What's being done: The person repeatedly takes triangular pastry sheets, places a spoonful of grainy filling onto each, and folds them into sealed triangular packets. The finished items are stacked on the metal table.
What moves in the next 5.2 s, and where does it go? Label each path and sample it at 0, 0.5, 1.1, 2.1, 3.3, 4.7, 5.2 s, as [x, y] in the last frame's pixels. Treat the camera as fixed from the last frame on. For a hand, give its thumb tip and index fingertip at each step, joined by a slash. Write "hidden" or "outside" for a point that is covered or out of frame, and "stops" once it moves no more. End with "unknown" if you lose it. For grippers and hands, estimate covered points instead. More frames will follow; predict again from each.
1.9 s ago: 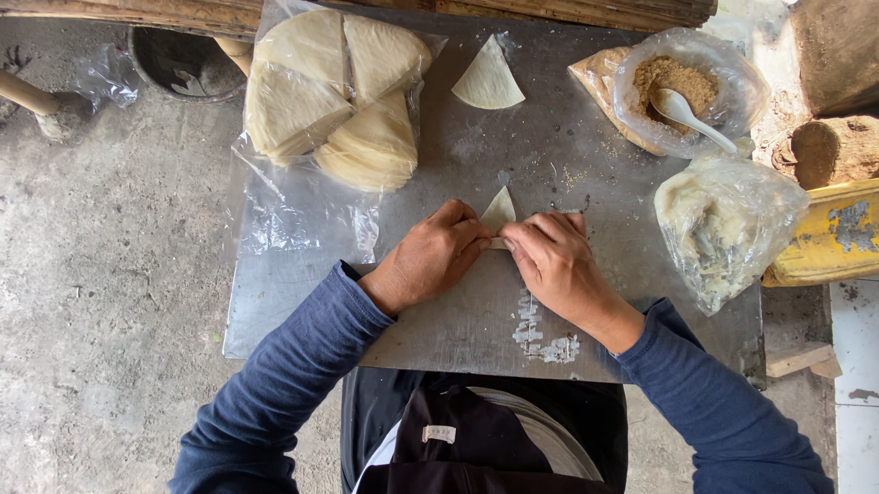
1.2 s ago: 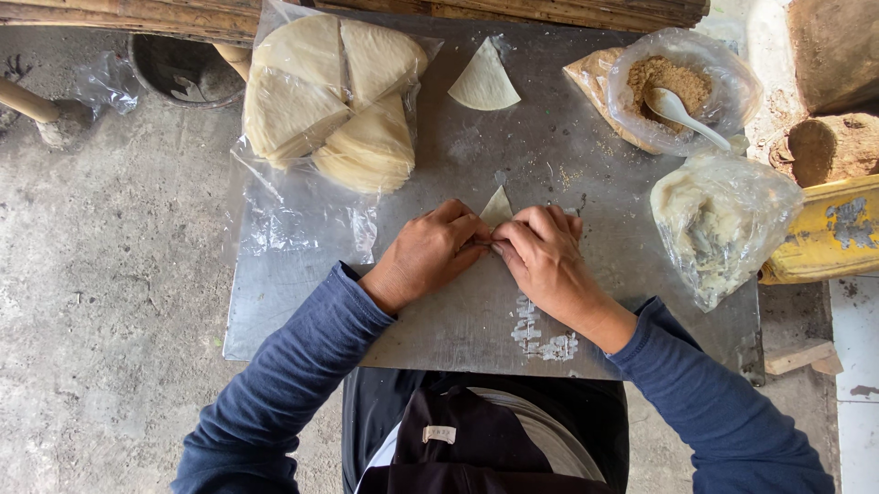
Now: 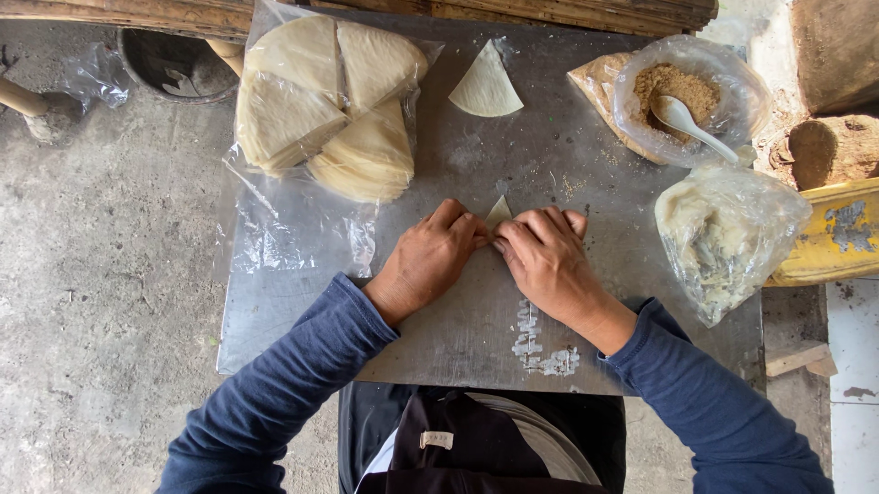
triangular pastry sheet: [486, 86] [486, 86] [486, 86] [486, 86] [485, 90] [491, 248] [493, 251]
left hand: [483, 242]/[474, 230] [487, 239]/[478, 222] [487, 231]/[482, 216] [474, 223]/[483, 198] [443, 102]/[437, 85] [459, 244]/[451, 239] [459, 252]/[449, 237]
right hand: [498, 246]/[500, 232] [499, 239]/[500, 221] [505, 233]/[503, 215] [500, 228]/[504, 181] [540, 354]/[545, 343] [706, 148]/[715, 150] [713, 159]/[709, 163]

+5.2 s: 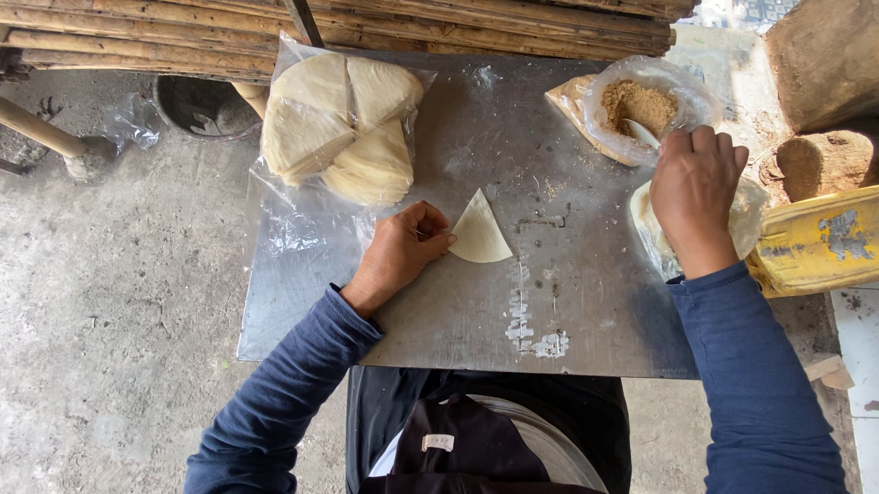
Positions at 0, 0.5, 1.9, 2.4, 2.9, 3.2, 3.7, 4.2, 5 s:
white plastic spoon: [648, 139] [681, 123] [494, 233] [555, 200] [649, 129] stops
left hand: [451, 239]/[442, 228] [450, 239]/[440, 227] [446, 241]/[439, 232] [447, 241]/[440, 232] [448, 235]/[443, 225] [451, 240]/[447, 230] [458, 245]/[453, 237] [463, 248]/[464, 236] [467, 266]/[466, 238]
right hand: [675, 155]/[672, 159] [709, 140]/[706, 144] [534, 247]/[522, 236] [595, 211]/[595, 213] [660, 151]/[659, 131] [521, 258]/[510, 238] [499, 247]/[489, 236] [484, 256]/[480, 245] [483, 257]/[477, 240]

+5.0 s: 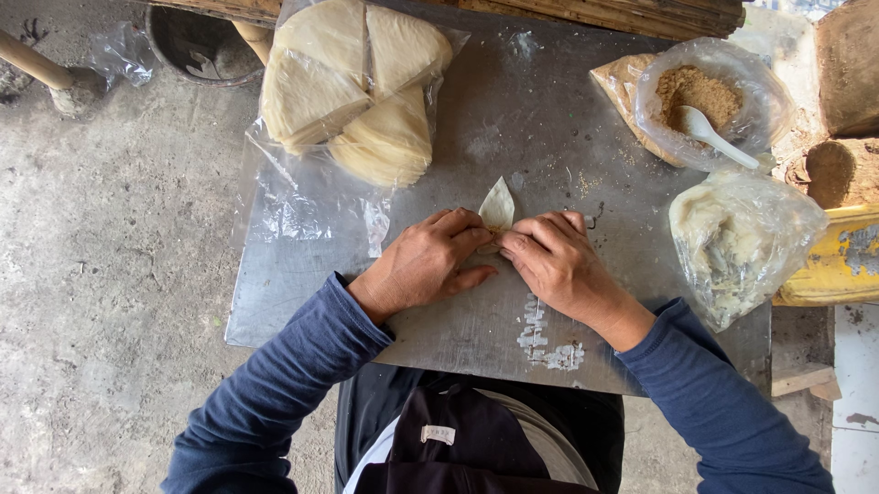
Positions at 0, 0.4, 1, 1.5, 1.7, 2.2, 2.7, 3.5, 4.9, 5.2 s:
triangular pastry sheet: [496, 220] [495, 219] [498, 212] [497, 206] [500, 211] [498, 205] [497, 203] [499, 196] stops
left hand: [485, 269]/[488, 238] [486, 267]/[485, 237] [489, 224]/[481, 206] [488, 235]/[486, 221] [486, 229]/[475, 220] [487, 219]/[475, 210] [486, 216]/[480, 210] [488, 205]/[484, 196] [474, 211]/[489, 184] [478, 201]/[486, 181]
right hand: [502, 257]/[498, 239] [506, 250]/[500, 239] [507, 229]/[509, 219] [499, 237]/[501, 231] [500, 243]/[506, 223] [498, 234]/[498, 216] [497, 227]/[497, 211] [501, 213]/[502, 203] [500, 218]/[506, 181] [502, 214]/[503, 172]

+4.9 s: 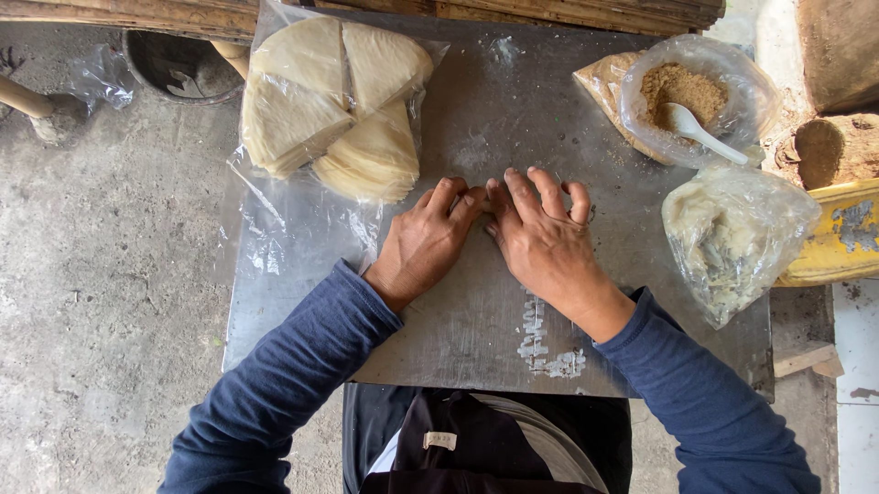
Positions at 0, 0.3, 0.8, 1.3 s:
triangular pastry sheet: [486, 204] [490, 200] [531, 244] hidden
left hand: [463, 219]/[476, 191] [467, 209]/[474, 188] [495, 237]/[492, 212] [377, 309]/[366, 303]
right hand: [490, 224]/[494, 187] [492, 220]/[490, 177] [548, 262]/[551, 256] [555, 361]/[560, 348]

